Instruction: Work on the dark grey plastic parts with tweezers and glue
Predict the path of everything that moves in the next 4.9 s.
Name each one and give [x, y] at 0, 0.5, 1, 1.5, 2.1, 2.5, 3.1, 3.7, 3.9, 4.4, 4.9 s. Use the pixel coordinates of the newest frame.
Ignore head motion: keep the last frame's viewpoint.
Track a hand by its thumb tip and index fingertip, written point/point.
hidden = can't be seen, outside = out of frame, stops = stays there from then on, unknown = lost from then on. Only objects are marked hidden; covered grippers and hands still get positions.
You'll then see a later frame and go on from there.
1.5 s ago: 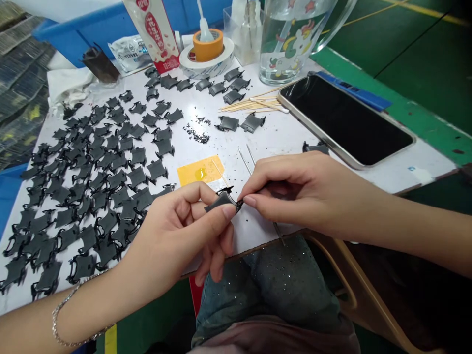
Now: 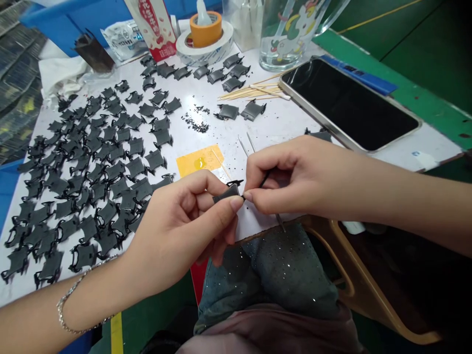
dark grey plastic part: [228, 194] [229, 183] [235, 177] [233, 180] [233, 191] [238, 203] [222, 216] [217, 208] [217, 208] [215, 208] [210, 212]
metal tweezers: [261, 179] [261, 179] [261, 179] [261, 179] [261, 179] [261, 179] [261, 202] [299, 164] [304, 169] [299, 158] [305, 148]
thin black plastic rod: [263, 181] [268, 175] [272, 174] [276, 172] [294, 170] [258, 144] [254, 148] stops
left hand: [243, 199]/[231, 212] [248, 193]/[230, 209] [251, 184]/[229, 203] [251, 183]/[225, 196] [246, 189]/[223, 205] [250, 198]/[224, 219] [225, 216]/[211, 204] [201, 245]/[221, 220] [198, 250]/[221, 224] [190, 248]/[221, 225] [190, 226]/[218, 223]
right hand: [248, 202]/[258, 209] [245, 198]/[259, 201] [249, 193]/[268, 198] [250, 193]/[266, 199] [253, 190]/[274, 201] [257, 146]/[244, 132] [262, 190]/[250, 188] [242, 197]/[245, 199] [243, 201]/[244, 203] [240, 191]/[243, 192] [242, 177]/[251, 172]

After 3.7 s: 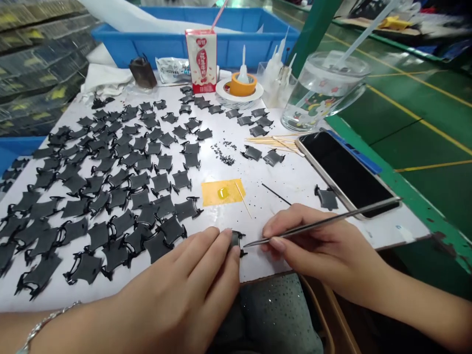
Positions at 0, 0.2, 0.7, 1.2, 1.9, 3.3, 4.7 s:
dark grey plastic part: [235, 242] [234, 241] [234, 241] [229, 245] [243, 263] [244, 243] [244, 243]
metal tweezers: [322, 223] [325, 228] [323, 219] [329, 213] [268, 153] [299, 207] [302, 211]
left hand: [225, 282]/[238, 255] [219, 285]/[237, 259] [216, 284]/[238, 261] [217, 259]/[234, 258] [232, 290]/[247, 279] [220, 223]/[223, 231] [220, 227]/[214, 243]
right hand: [267, 240]/[268, 241] [266, 243]/[265, 244] [264, 232]/[267, 234] [270, 222]/[279, 219] [240, 154]/[242, 155] [258, 212]/[267, 219] [255, 212]/[270, 226]

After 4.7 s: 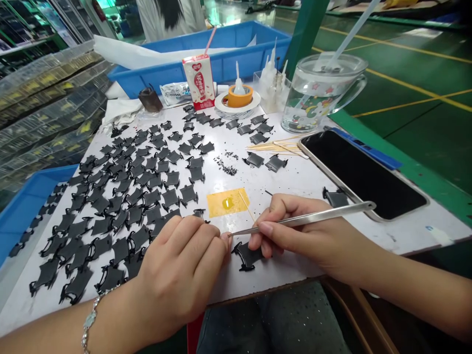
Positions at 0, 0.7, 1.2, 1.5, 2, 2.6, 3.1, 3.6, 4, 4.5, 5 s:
dark grey plastic part: [247, 255] [247, 255] [247, 255] [249, 250] [256, 245] [231, 238] stops
metal tweezers: [302, 219] [306, 220] [316, 212] [309, 208] [305, 211] [304, 215] [297, 225] [296, 227] [299, 234] [294, 232] [292, 230]
left hand: [224, 238]/[220, 254] [228, 243]/[228, 237] [237, 243]/[231, 228] [239, 290]/[253, 278] [240, 298]/[264, 276] [228, 283]/[245, 261] [233, 288]/[247, 262] [230, 291]/[247, 263] [231, 298]/[248, 265] [241, 301]/[246, 260] [240, 301]/[247, 259]
right hand: [255, 223]/[272, 236] [256, 236]/[273, 236] [261, 213]/[277, 222] [251, 202]/[261, 212] [248, 208]/[257, 215] [251, 220]/[271, 224] [252, 234]/[271, 239] [254, 235]/[270, 240] [256, 238]/[268, 243] stops

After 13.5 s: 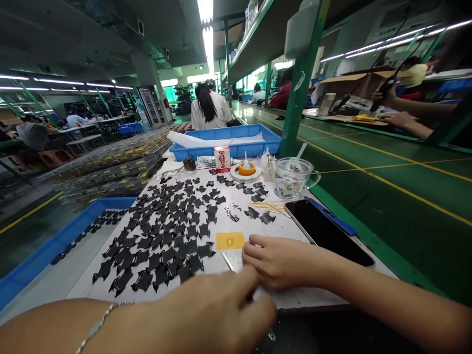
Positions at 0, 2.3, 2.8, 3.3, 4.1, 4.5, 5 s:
wooden toothpick: hidden [257, 264] [256, 250] [246, 243] [261, 266] [260, 267] [244, 251]
right hand: [249, 270]/[255, 270] [247, 260]/[256, 264] [246, 248]/[254, 248] [240, 243]/[242, 242] [251, 266]/[263, 267] [252, 268]/[262, 268] [253, 259]/[244, 263]

